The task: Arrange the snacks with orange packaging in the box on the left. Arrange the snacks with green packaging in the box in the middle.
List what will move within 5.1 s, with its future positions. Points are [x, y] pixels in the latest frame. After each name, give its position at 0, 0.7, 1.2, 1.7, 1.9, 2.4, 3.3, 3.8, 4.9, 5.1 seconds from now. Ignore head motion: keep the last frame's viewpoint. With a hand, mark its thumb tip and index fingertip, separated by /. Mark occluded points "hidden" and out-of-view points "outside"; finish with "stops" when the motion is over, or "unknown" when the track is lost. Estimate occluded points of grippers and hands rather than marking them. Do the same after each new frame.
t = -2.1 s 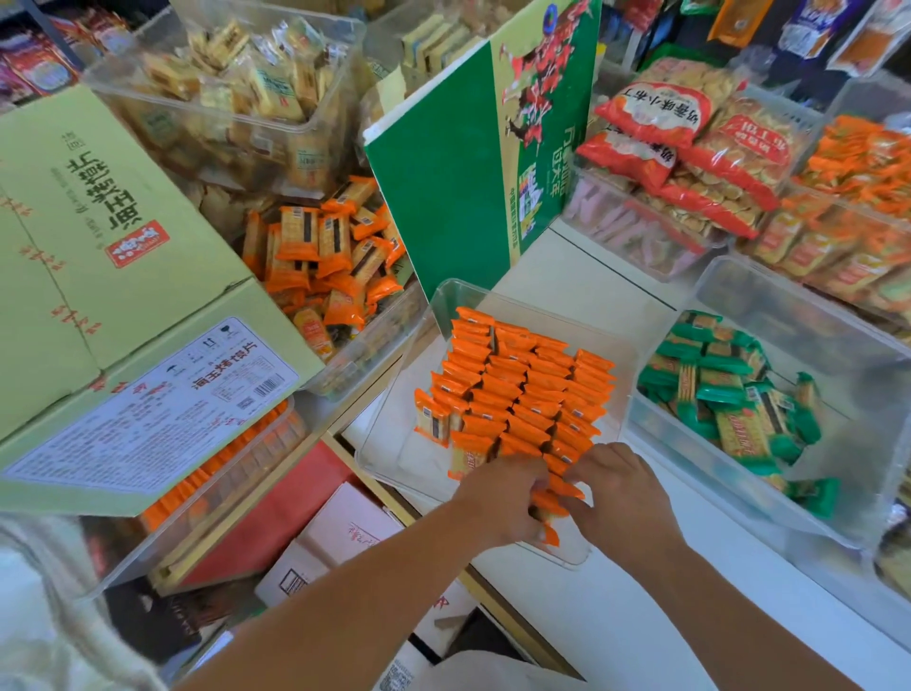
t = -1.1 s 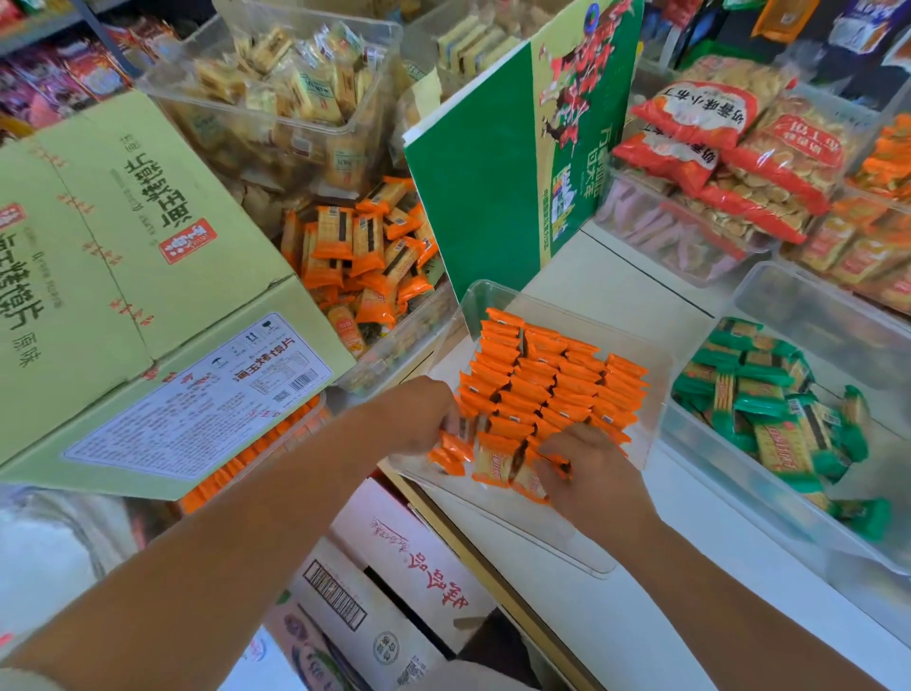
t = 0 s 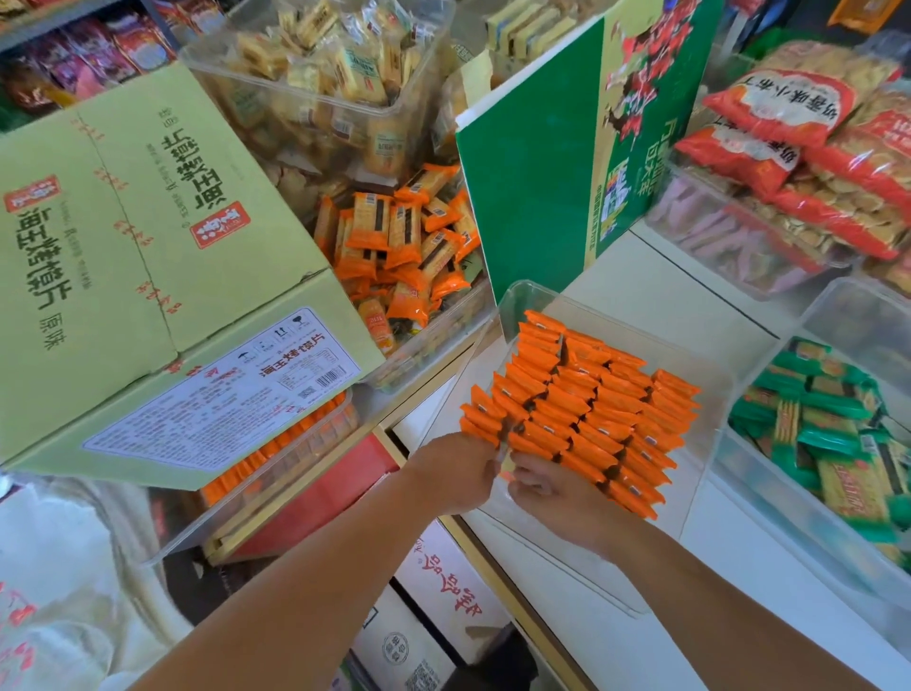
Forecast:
clear plastic tub of orange snacks: [581, 435] [581, 435] [624, 370] [649, 313] [670, 290] [659, 292] stops
clear plastic tub of green snacks: [840, 427] [840, 427] [840, 427] [840, 427] [840, 427] [840, 427] [818, 532] [752, 629] [738, 668] [738, 668]
small bunch of orange snack packets: [484, 427] [578, 290] stops
green-ended cracker packet: outside outside outside outside outside outside outside outside [803, 659] outside
left hand: [490, 458]/[485, 470] [542, 520]/[512, 506] [572, 429]/[542, 411] [608, 361]/[598, 348] [635, 337]/[618, 318] [742, 448]/[729, 422] [739, 605]/[725, 597] outside outside/[795, 628] outside/[827, 674]
right hand: [503, 485]/[492, 447] [634, 518]/[649, 481] [640, 489]/[662, 446] [674, 437]/[692, 421] [724, 400]/[730, 388] [839, 549]/[857, 540] outside outside outside outside

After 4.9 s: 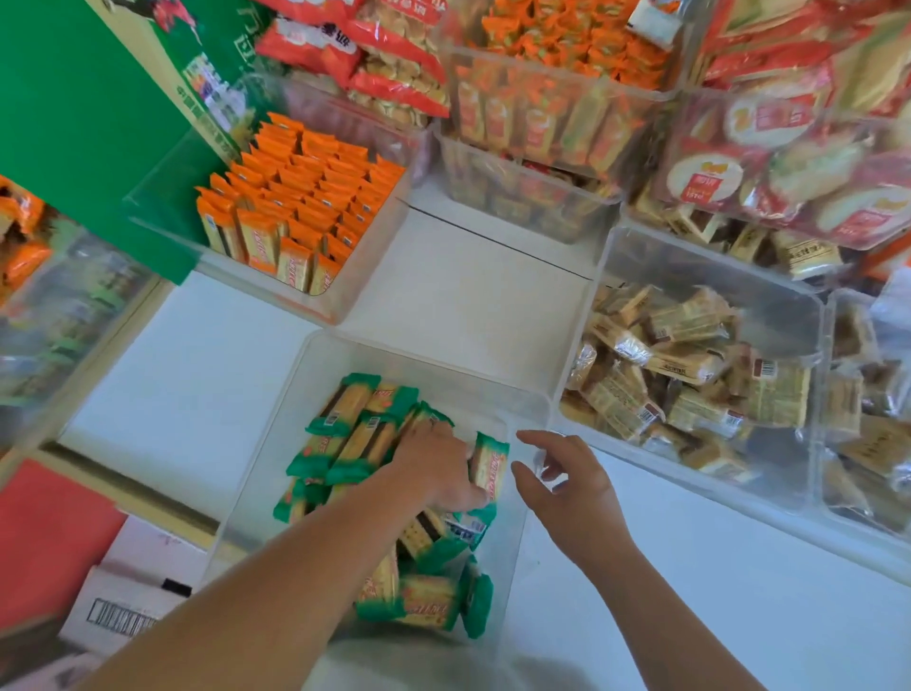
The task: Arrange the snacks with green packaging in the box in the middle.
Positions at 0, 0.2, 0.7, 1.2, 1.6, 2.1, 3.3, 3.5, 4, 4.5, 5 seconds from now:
green-ended cracker packet: [487, 467] [485, 492] [470, 469] [484, 444] [486, 425] [488, 409] stops
green-ended cracker packet: hidden hidden [424, 469] [432, 485] [437, 486] [479, 428] [493, 418] [484, 419] [486, 420] [484, 424] [485, 437]
green-ended cracker packet: hidden [422, 431] [422, 431] [422, 431] [422, 431] [422, 431] [464, 427] [444, 445] [444, 474] [455, 467] [474, 459]
left hand: [491, 496]/[466, 447] [480, 521]/[473, 470] [417, 489]/[450, 441] [438, 503]/[447, 448] [444, 528]/[440, 491] [449, 500]/[454, 474] [488, 444]/[463, 431] [453, 469]/[438, 429] [448, 463]/[435, 416] [458, 473]/[455, 451] [422, 570]/[429, 498]
right hand: [514, 471]/[517, 439] [511, 472]/[521, 429] [475, 476]/[468, 423] [491, 471]/[482, 431] [505, 444]/[511, 426] [511, 439]/[519, 424] [505, 450]/[520, 434] [498, 442]/[517, 431] [502, 439]/[512, 430] [496, 444]/[494, 428] [484, 455]/[500, 435]

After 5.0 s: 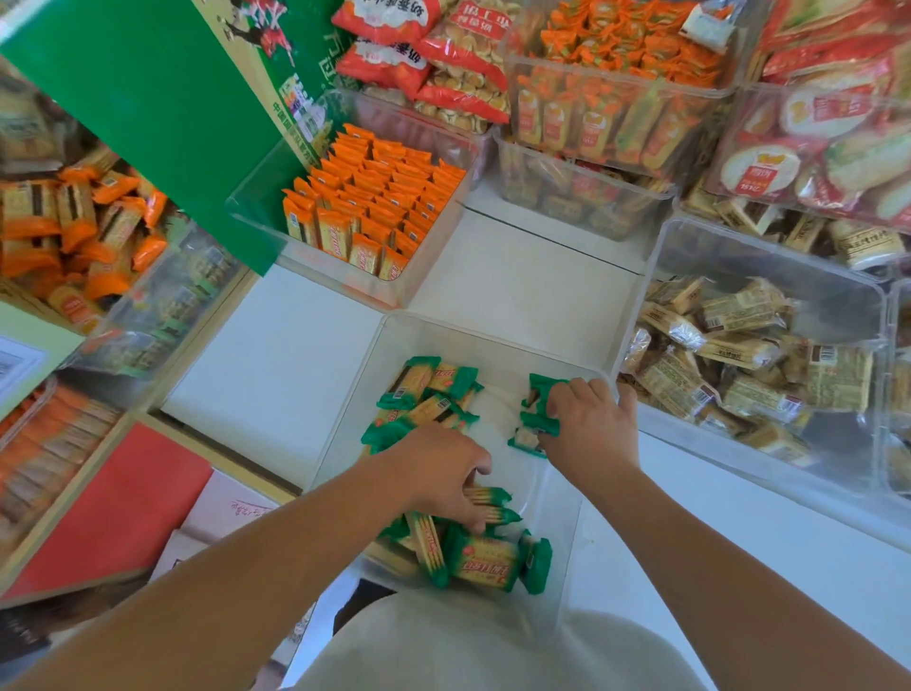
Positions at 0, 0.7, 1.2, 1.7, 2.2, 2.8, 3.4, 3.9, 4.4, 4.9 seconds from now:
green-ended cracker packet: [484, 503] [528, 450] [526, 467] [534, 446] [535, 446] [535, 446] [535, 446] hidden hidden hidden
green-ended cracker packet: hidden hidden [489, 521] [528, 471] [535, 462] [521, 482] stops
green-ended cracker packet: hidden hidden hidden hidden hidden hidden [500, 526] [502, 395] [503, 380] [506, 367]
green-ended cracker packet: hidden hidden hidden hidden hidden hidden [440, 384] [459, 382] [461, 389] [464, 379]
left hand: [488, 526]/[491, 466] [523, 470]/[529, 437] [502, 546]/[493, 507] [527, 579]/[554, 520] [521, 490]/[511, 491] [467, 513]/[464, 484] [437, 494]/[450, 468] [446, 393]/[448, 378] [438, 397]/[456, 373] [459, 384]/[466, 372]
right hand: [542, 431]/[557, 412] [551, 464]/[532, 425] [528, 458]/[533, 427] [546, 488]/[551, 464] [544, 470]/[541, 443] [534, 495]/[542, 480] [518, 541]/[515, 528] [515, 379]/[516, 376] [534, 405]/[524, 391] [509, 396]/[504, 369]

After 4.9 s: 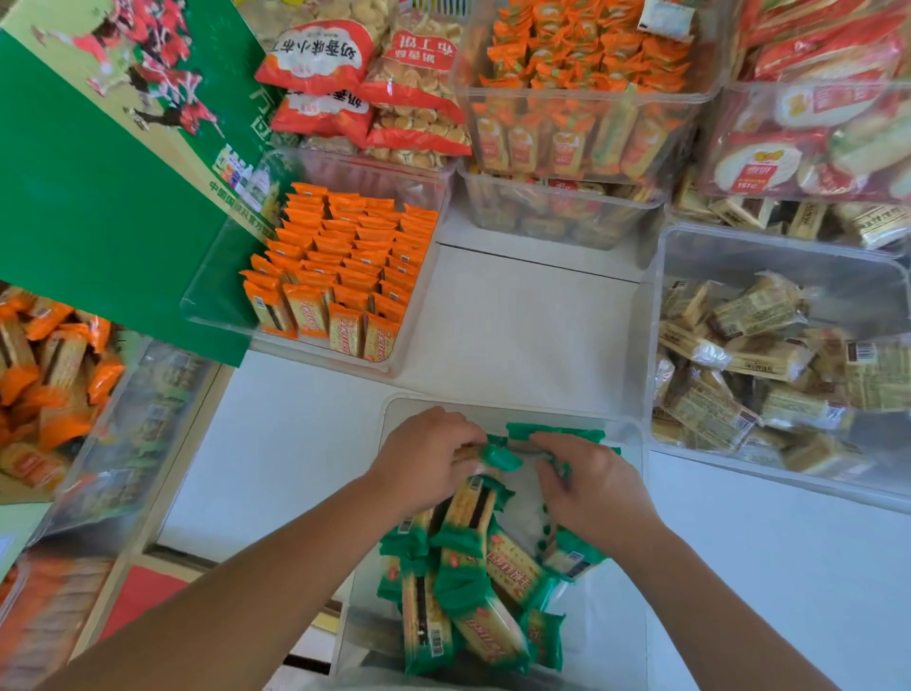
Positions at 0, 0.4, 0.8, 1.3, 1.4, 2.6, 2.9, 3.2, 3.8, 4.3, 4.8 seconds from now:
green-ended cracker packet: [487, 456] [541, 447] [533, 447] [533, 446] [536, 448] [526, 444] stops
green-ended cracker packet: hidden [486, 455] [486, 451] [499, 450] [495, 451] [514, 483] [512, 479] [521, 476] stops
green-ended cracker packet: hidden hidden hidden hidden hidden [440, 449] [463, 465] [479, 475] [496, 500] [466, 462] [459, 450]
left hand: [481, 462]/[486, 444] [487, 473]/[468, 450] [500, 458]/[466, 450] [527, 472]/[493, 455] [519, 476]/[492, 458] [484, 491]/[531, 467] [464, 482]/[454, 422] [497, 497]/[468, 446] [524, 532]/[499, 488] [496, 530]/[473, 451] [437, 474]/[460, 432]
right hand: [540, 467]/[528, 437] [544, 457]/[546, 427] [550, 461]/[544, 439] [547, 463]/[543, 444] [545, 461]/[546, 443] [542, 502]/[543, 493] [532, 494]/[527, 478] [523, 491]/[524, 463] [546, 490]/[548, 470] [542, 489]/[544, 469] [538, 490]/[543, 460]

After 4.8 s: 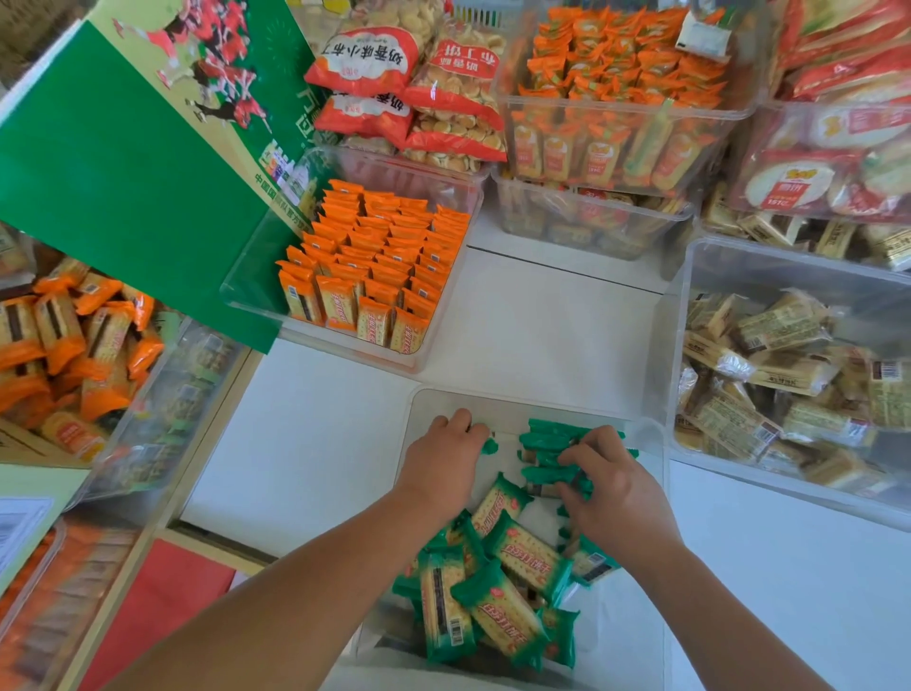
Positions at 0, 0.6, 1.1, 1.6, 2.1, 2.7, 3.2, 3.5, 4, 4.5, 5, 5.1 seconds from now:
green-ended cracker packet: [481, 445] [502, 440] [506, 435] [499, 440] [499, 446] [469, 431] stops
green-ended cracker packet: [498, 506] [498, 506] [498, 506] [500, 501] [501, 515] [518, 555] [521, 541] [475, 468] [445, 444] [492, 455] stops
green-ended cracker packet: hidden hidden hidden hidden hidden hidden hidden hidden [425, 532] [423, 528] [423, 554] [423, 562]
left hand: [458, 467]/[482, 428] [499, 460]/[492, 439] [508, 460]/[500, 461] [528, 539]/[492, 480] [490, 537]/[494, 512] [509, 564]/[517, 543] [516, 573]/[519, 533] [433, 497]/[432, 452] [418, 497]/[409, 440] [415, 535]/[404, 476] [413, 543]/[394, 481] [413, 544]/[397, 481]
right hand: [558, 489]/[564, 459] [555, 489]/[547, 457] [518, 470]/[532, 461] [515, 456]/[516, 436] [521, 450]/[529, 454] [536, 647]/[544, 594] [520, 567]/[529, 500] [478, 477]/[485, 425] [478, 457]/[458, 429] [407, 516]/[446, 469] [414, 546]/[442, 474] [419, 553]/[435, 489]

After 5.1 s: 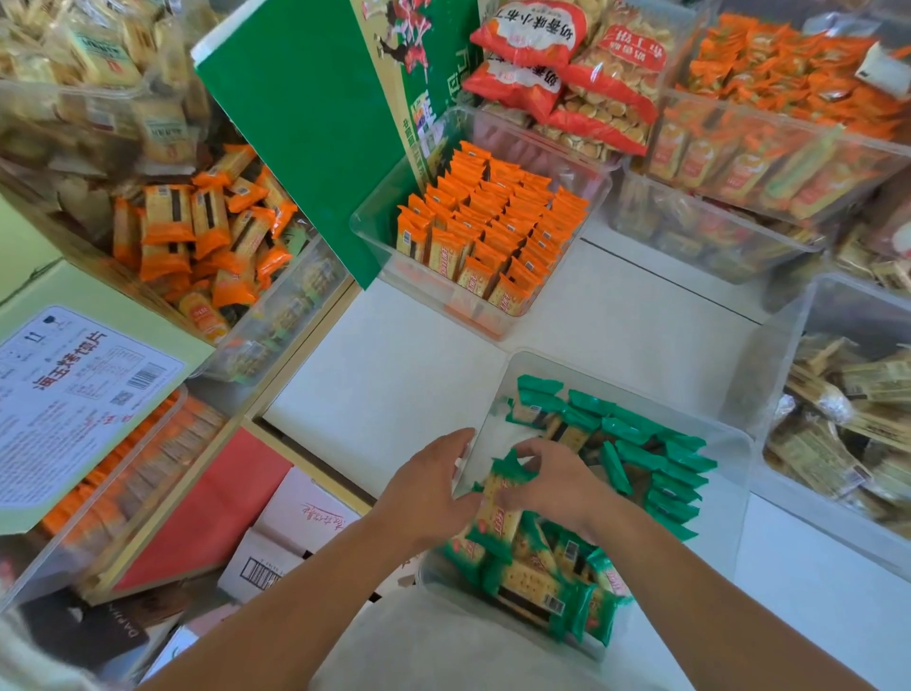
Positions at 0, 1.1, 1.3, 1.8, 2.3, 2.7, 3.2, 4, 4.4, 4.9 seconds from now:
green-ended cracker packet: [500, 506] [618, 456] [623, 445] [553, 421] [516, 418] [524, 413] [530, 420] [530, 420] [530, 420] [515, 418]
green-ended cracker packet: [467, 549] [525, 461] [554, 463] [530, 444] [511, 437] [514, 435] [515, 448] [508, 461] [508, 461] [511, 436]
left hand: [490, 489]/[483, 430] [534, 487]/[530, 431] [555, 495]/[554, 448] [508, 457]/[492, 395] [494, 474]/[487, 400] [502, 463]/[491, 393] [508, 454]/[511, 422] [473, 450]/[476, 426] [486, 455]/[483, 418] [488, 454]/[481, 411]
right hand: [493, 498]/[510, 448] [616, 452]/[633, 420] [618, 434]/[628, 392] [527, 449]/[553, 392] [511, 452]/[532, 396] [526, 444]/[518, 405] [566, 441]/[587, 415] [597, 459]/[604, 432] [564, 446]/[570, 439] [516, 451]/[526, 425]

